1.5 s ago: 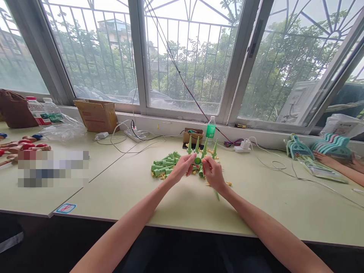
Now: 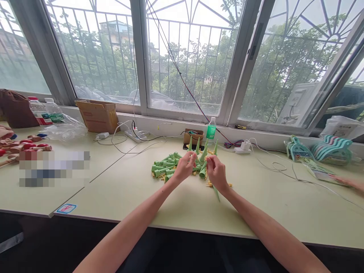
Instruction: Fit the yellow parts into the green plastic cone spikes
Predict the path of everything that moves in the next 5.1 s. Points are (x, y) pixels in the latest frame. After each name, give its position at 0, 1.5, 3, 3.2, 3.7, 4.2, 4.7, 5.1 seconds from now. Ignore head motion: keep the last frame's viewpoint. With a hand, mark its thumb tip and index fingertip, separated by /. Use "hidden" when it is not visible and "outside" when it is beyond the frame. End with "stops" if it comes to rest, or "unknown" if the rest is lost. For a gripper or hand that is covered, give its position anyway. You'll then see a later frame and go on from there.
green plastic cone spike: (201, 158) (199, 164) (199, 166) (198, 167) (198, 166) (199, 166) (200, 163) (200, 162)
left hand: (197, 154)/(198, 158) (201, 159)/(200, 160) (196, 152)/(194, 163) (195, 152)/(196, 163) (197, 157)/(198, 169) (199, 157)/(198, 165) (201, 158)/(206, 160) (196, 153)/(197, 163)
right hand: (208, 159)/(207, 163) (202, 163)/(202, 166) (204, 162)/(202, 166) (202, 163)/(200, 167) (203, 163)/(200, 167) (203, 162)/(203, 167) (204, 160)/(204, 166) (206, 160)/(206, 163)

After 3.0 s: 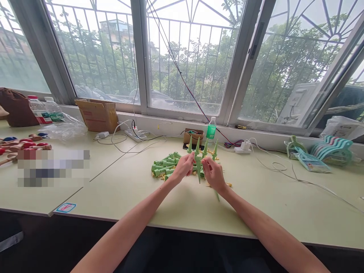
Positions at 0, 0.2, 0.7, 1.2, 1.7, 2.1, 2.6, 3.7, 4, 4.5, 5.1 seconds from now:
green plastic cone spike: (198, 165) (197, 167) (198, 166) (199, 166) (200, 162) (200, 162) (200, 161) (204, 155) (205, 159) (202, 166) (201, 164)
left hand: (196, 152)/(193, 163) (194, 152)/(196, 162) (196, 157)/(197, 169) (199, 156)/(198, 165) (201, 158)/(206, 160) (196, 152)/(197, 162) (201, 156)/(201, 165) (205, 163)/(207, 162) (202, 157)/(201, 158) (203, 160)/(201, 160) (204, 167)/(203, 158)
right hand: (204, 161)/(202, 166) (202, 162)/(200, 167) (203, 162)/(200, 166) (203, 162)/(203, 167) (204, 160)/(204, 165) (206, 160)/(206, 163) (205, 160)/(205, 162) (209, 158)/(211, 168) (210, 157)/(212, 166) (205, 160)/(205, 167) (206, 159)/(210, 169)

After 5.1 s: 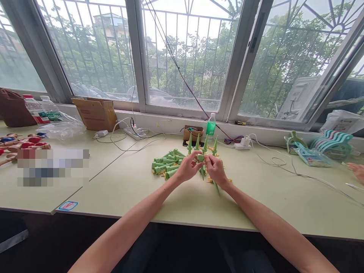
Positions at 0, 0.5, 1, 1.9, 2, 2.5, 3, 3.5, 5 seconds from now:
left hand: (204, 163)/(203, 155) (202, 160)/(201, 153) (203, 159)/(200, 152) (199, 152)/(199, 157) (198, 153)/(200, 157) (201, 155)/(201, 154) (204, 159)/(201, 147) (205, 162)/(203, 149) (200, 153)/(199, 159)

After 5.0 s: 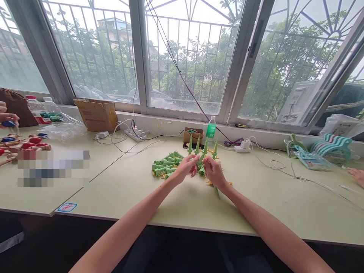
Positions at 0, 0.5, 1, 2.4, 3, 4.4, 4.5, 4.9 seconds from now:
left hand: (201, 155)/(199, 161) (203, 159)/(201, 158) (204, 162)/(201, 157) (205, 163)/(200, 157) (202, 163)/(199, 162) (197, 155)/(198, 161) stops

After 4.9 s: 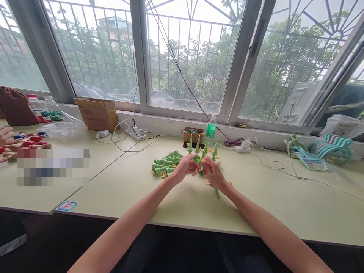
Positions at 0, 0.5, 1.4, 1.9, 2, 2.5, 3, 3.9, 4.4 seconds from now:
green plastic cone spike: (197, 159) (197, 159) (198, 160) (200, 161) (201, 162) stops
left hand: (198, 154)/(198, 160) (198, 154)/(198, 160) (199, 155)/(198, 159) (200, 156)/(200, 158) (201, 156)/(201, 158) (204, 161)/(202, 158) (206, 166)/(204, 157) (205, 168)/(206, 158) (204, 160)/(202, 155)

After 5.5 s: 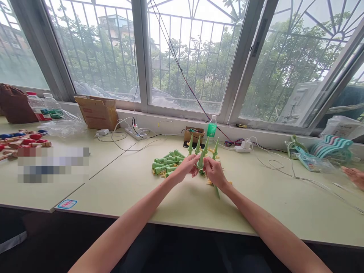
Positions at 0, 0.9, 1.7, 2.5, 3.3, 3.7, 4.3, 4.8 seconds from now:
left hand: (202, 155)/(201, 161) (203, 156)/(202, 163) (206, 164)/(204, 159) (205, 168)/(205, 161) (206, 162)/(201, 157) (200, 152)/(199, 157) (201, 154)/(202, 160) (203, 156)/(202, 157)

